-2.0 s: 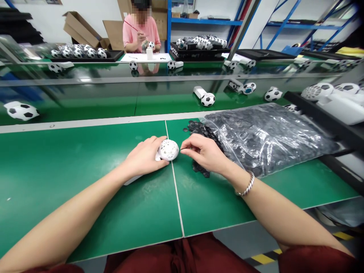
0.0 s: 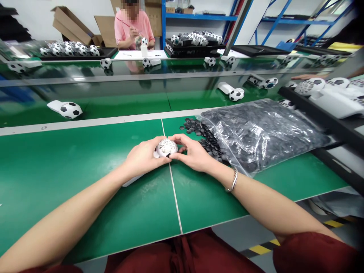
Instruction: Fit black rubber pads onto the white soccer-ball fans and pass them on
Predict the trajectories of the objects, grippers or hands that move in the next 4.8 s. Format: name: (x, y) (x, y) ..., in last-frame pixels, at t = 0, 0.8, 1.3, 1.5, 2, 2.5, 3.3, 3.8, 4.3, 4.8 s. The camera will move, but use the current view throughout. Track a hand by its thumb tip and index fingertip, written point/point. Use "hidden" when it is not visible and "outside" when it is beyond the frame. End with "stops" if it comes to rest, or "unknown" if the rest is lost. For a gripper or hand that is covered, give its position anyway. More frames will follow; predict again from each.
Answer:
white soccer-ball fan: (159, 155) (152, 147) (153, 146) (154, 146) (155, 145) (157, 145) (161, 143) stops
black rubber pad: (169, 155) (158, 156) (157, 154) (157, 156) (157, 155) hidden hidden hidden hidden hidden
black rubber pad: hidden (189, 145) (172, 156) (170, 157) (169, 157) (169, 159) (158, 162) stops
black rubber pad: hidden hidden hidden hidden hidden hidden (181, 147) (173, 160) (171, 159) (169, 159)
left hand: (171, 159)/(168, 140) (151, 151)/(171, 140) (159, 159)/(169, 140) (173, 167)/(169, 140) (171, 160)/(170, 141) (172, 165)/(171, 142) (165, 166)/(176, 149) (173, 166)/(172, 147) stops
right hand: (171, 154)/(170, 140) (190, 144)/(188, 142) (176, 155)/(172, 157) (172, 157)/(171, 157) (170, 158)/(168, 141) (188, 151)/(190, 146) (182, 149)/(176, 148) (175, 160)/(175, 161) (172, 159)/(175, 158) (180, 142)/(186, 143)

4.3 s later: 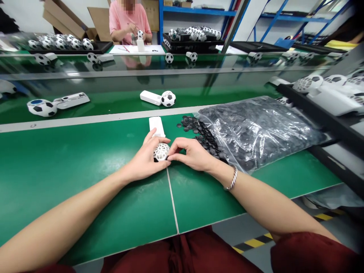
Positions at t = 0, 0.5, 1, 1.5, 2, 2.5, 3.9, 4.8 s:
white soccer-ball fan: (159, 140) (161, 141) (161, 139) (165, 141) (167, 145) (167, 145) (205, 89) (205, 89)
white soccer-ball fan: hidden (2, 90) (2, 90) (2, 90) (2, 90) (2, 90) (83, 85) (136, 147)
black rubber pad: (168, 158) (166, 158) (160, 159) (152, 158) (151, 158) hidden hidden hidden
black rubber pad: hidden hidden hidden (179, 142) (165, 157) (163, 156) hidden hidden
left hand: (169, 161)/(170, 145) (168, 163)/(171, 145) (165, 163)/(167, 144) (162, 162)/(165, 143) (162, 161)/(165, 144) (165, 158)/(167, 146) (89, 95)/(75, 91) (122, 164)/(123, 147)
right hand: (168, 158)/(172, 157) (177, 140)/(183, 141) (187, 150)/(186, 152) (182, 143)/(179, 143) (167, 157)/(166, 158) (164, 155)/(168, 154) (193, 135)/(192, 136) (196, 136)/(195, 134)

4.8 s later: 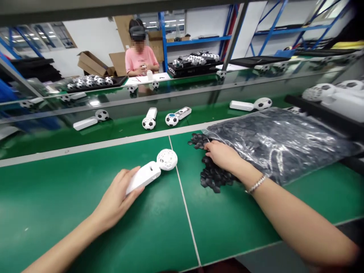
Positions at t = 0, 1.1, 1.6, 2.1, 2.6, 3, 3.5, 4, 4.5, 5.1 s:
white soccer-ball fan: (154, 169) (173, 173) (172, 174) (173, 174) (175, 176) (167, 174) (169, 168) stops
black rubber pad: hidden (185, 167) (182, 173) (181, 176) (181, 177) (176, 178) (171, 174) stops
black rubber pad: hidden hidden hidden hidden hidden hidden (198, 159) (188, 168) (183, 175) (182, 174)
left hand: (140, 185)/(140, 168) (180, 178)/(179, 154) (180, 177)/(178, 154) (185, 179)/(179, 155) (183, 179)/(181, 157) (168, 176)/(182, 157) (165, 170)/(183, 157) (171, 177)/(182, 156) (186, 182)/(180, 156) (185, 177)/(181, 159)
right hand: (208, 153)/(206, 151) (190, 167)/(183, 166) (185, 174)/(186, 175) (183, 176)/(186, 175) (187, 165)/(187, 155) (205, 156)/(206, 156) (199, 161)/(199, 161) (191, 170)/(188, 169) (185, 175)/(186, 176) (182, 175)/(182, 160)

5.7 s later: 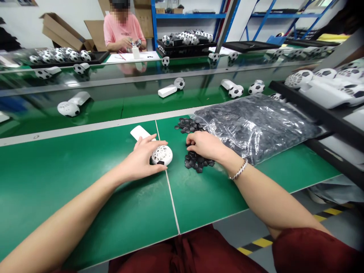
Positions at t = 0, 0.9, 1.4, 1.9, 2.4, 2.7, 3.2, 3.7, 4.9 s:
white soccer-ball fan: (154, 147) (160, 144) (160, 144) (161, 142) (163, 145) (162, 146) (162, 143) (168, 147) (134, 94)
black rubber pad: hidden (177, 146) (168, 162) (167, 159) (167, 162) (165, 163) (159, 160) (153, 162) hidden
black rubber pad: hidden hidden hidden hidden hidden (191, 135) (173, 149) (166, 159) hidden
left hand: (168, 168)/(168, 145) (161, 167)/(173, 149) (169, 168)/(173, 149) (168, 163)/(171, 149) (168, 167)/(173, 150) (169, 169)/(169, 149) (164, 167)/(165, 145) (165, 166)/(168, 147) (147, 102)/(147, 91)
right hand: (189, 148)/(189, 146) (178, 147)/(176, 146) (171, 160)/(168, 163) (168, 156)/(173, 153) (187, 133)/(187, 133) (191, 136)/(192, 134) (176, 148)/(173, 149) (167, 159)/(168, 159) (195, 140)/(190, 142)

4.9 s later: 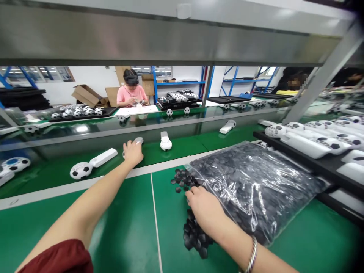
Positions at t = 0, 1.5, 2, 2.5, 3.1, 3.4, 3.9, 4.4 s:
white soccer-ball fan: (133, 148) (129, 181) stops
white soccer-ball fan: (92, 165) (131, 223) (142, 235) (143, 237) (146, 237) (138, 225) (136, 217) (136, 218)
black rubber pad: hidden (177, 197) (161, 230) (161, 228) (164, 230) (156, 233) (147, 231) (147, 229)
left hand: (145, 153)/(146, 142) (143, 261)/(150, 220) (165, 233)/(158, 199) (166, 233)/(158, 200) (164, 239)/(160, 204) (147, 232)/(160, 200) (153, 238)/(160, 200) (166, 232)/(159, 204)
right hand: (194, 199)/(189, 200) (178, 200)/(174, 199) (163, 230)/(164, 231) (164, 229)/(168, 221) (183, 187)/(183, 187) (186, 187)/(183, 188) (164, 228)/(164, 227) (162, 229)/(165, 227)

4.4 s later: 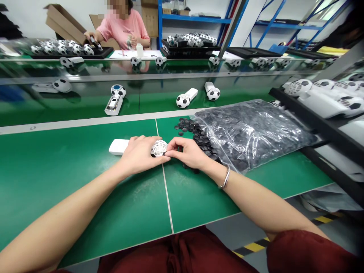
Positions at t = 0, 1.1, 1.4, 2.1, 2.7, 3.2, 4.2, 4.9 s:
white soccer-ball fan: (143, 148) (156, 143) (158, 141) (158, 140) (158, 140) (161, 140) (163, 141) (164, 141)
black rubber pad: (164, 154) (156, 162) (153, 159) (152, 159) hidden hidden hidden hidden
black rubber pad: hidden hidden (176, 142) (168, 154) (165, 157) (164, 158) (150, 157) (150, 157)
black rubber pad: hidden hidden hidden hidden hidden (180, 151) (165, 149) (164, 150)
left hand: (169, 157)/(163, 141) (163, 166)/(171, 149) (158, 162)/(170, 149) (158, 163)/(169, 146) (166, 160)/(169, 144) (165, 162)/(169, 145) (150, 161)/(164, 146) (159, 162)/(165, 146)
right hand: (166, 154)/(168, 153) (190, 143)/(187, 145) (179, 144)/(174, 144) (170, 155)/(169, 156) (165, 156)/(169, 157) (181, 156)/(180, 152) (169, 152)/(164, 152) (167, 153)/(166, 153)

